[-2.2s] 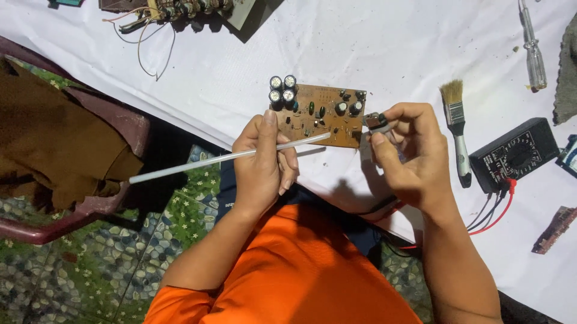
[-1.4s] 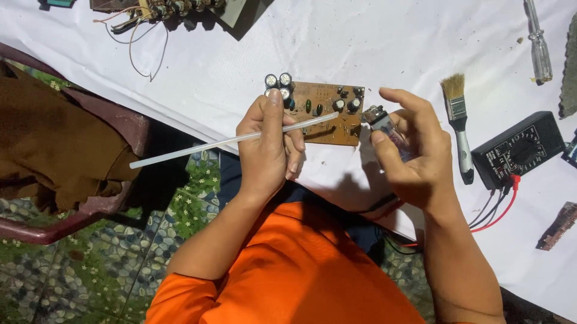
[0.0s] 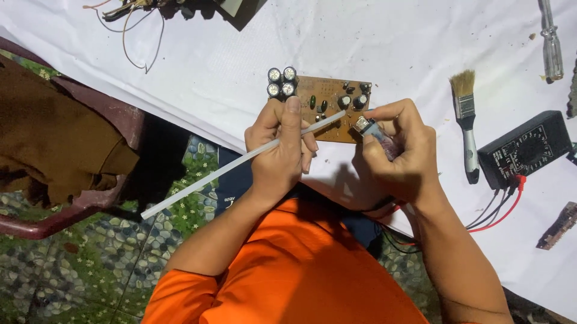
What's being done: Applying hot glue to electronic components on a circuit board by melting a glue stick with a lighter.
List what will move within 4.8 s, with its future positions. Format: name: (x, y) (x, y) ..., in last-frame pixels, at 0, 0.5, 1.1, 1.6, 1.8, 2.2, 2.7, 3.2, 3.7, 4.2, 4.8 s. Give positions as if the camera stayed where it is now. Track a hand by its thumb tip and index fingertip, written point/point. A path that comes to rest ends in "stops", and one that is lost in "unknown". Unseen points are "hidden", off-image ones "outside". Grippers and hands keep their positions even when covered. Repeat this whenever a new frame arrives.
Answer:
translucent hot glue stick: (242, 159) (224, 177) (197, 172) (209, 171) (236, 163) (248, 167) (247, 156) (241, 151) (243, 149) stops
clear blue lighter: (378, 138) (381, 129) (377, 118) (374, 131) (369, 138) (369, 139) (372, 136) (368, 135) stops
left hand: (293, 103)/(307, 129) (274, 110)/(292, 138) (243, 112)/(258, 142) (259, 113)/(273, 140) (282, 105)/(294, 138) (301, 103)/(310, 136) (303, 95)/(312, 128) (300, 94)/(310, 124) (303, 91)/(313, 124) stops
right hand: (371, 140)/(368, 116) (372, 131)/(366, 103) (373, 118)/(373, 94) (366, 127)/(363, 106) (358, 138)/(351, 116) (363, 139)/(364, 120) (364, 138)/(366, 116) (360, 134)/(363, 115) (364, 135)/(361, 116) stops

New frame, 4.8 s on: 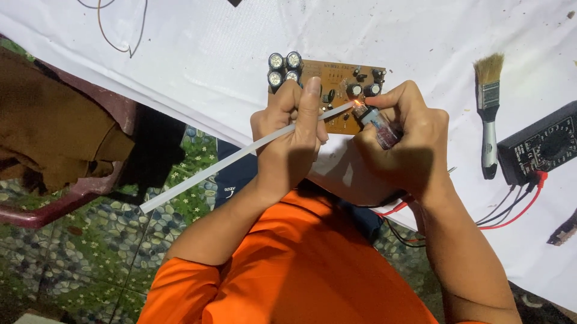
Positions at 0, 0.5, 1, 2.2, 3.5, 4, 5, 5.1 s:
translucent hot glue stick: (246, 150) (262, 159) (313, 188) (321, 192) (293, 182) (327, 190) stops
clear blue lighter: (379, 127) (379, 129) (382, 129) (393, 121) (395, 110) (396, 109) stops
left hand: (314, 83)/(322, 120) (318, 88)/(315, 125) (334, 102)/(340, 93) (344, 104)/(327, 136) (363, 111)/(354, 104) (337, 98)/(339, 96) (335, 96)/(322, 123) (335, 97)/(321, 124)
right hand: (377, 128)/(376, 106) (378, 132)/(385, 99) (382, 134)/(391, 96) (391, 126)/(397, 78) (351, 126)/(379, 66) (345, 132)/(379, 64) stops

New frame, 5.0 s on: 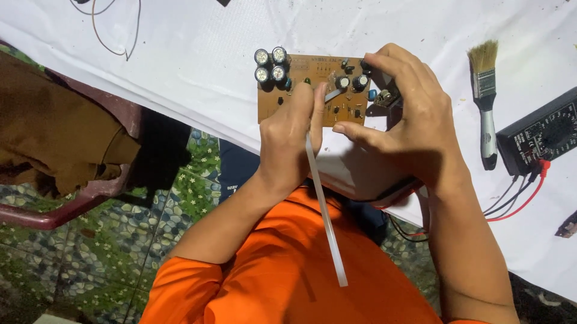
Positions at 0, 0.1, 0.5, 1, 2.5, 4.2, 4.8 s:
translucent hot glue stick: (317, 182) (318, 182) (316, 183) (313, 185) (86, 249) outside outside
clear blue lighter: (389, 98) (389, 98) (391, 97) (389, 91) (384, 93) (410, 160) (375, 223)
left hand: (323, 90)/(311, 117) (323, 91)/(310, 118) (322, 92)/(310, 118) (322, 91)/(312, 118) (177, 159)/(179, 188) (35, 212)/(52, 246) (8, 184)/(31, 213)
right hand: (335, 127)/(369, 57) (336, 127)/(369, 57) (336, 126)/(371, 56) (341, 127)/(366, 48) (337, 129)/(360, 52) (380, 136)/(399, 81) outside

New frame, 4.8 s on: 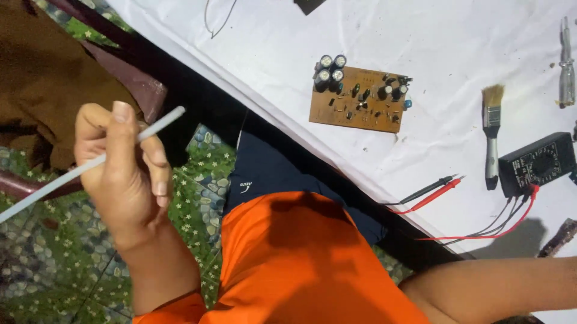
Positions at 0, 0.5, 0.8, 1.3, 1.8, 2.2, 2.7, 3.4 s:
translucent hot glue stick: (81, 169) (304, 234) (408, 251) outside (564, 56) (494, 39) (494, 37) (495, 34)
clear blue lighter: (433, 188) (409, 229) (455, 270) outside outside (515, 50) (526, 24) (526, 24)
left hand: (122, 110)/(129, 141) (383, 162)/(364, 173) (419, 162)/(387, 186) (394, 193)/(364, 203) (300, 166)/(282, 185) (270, 148)/(260, 165) (265, 138)/(258, 141) (264, 143)/(252, 150)
right hand: (576, 157)/(562, 134) (374, 202)/(397, 189) (391, 219)/(403, 207) outside (547, 71)/(572, 5) (525, 60)/outside (422, 109)/(438, 51) (389, 131)/(405, 84)

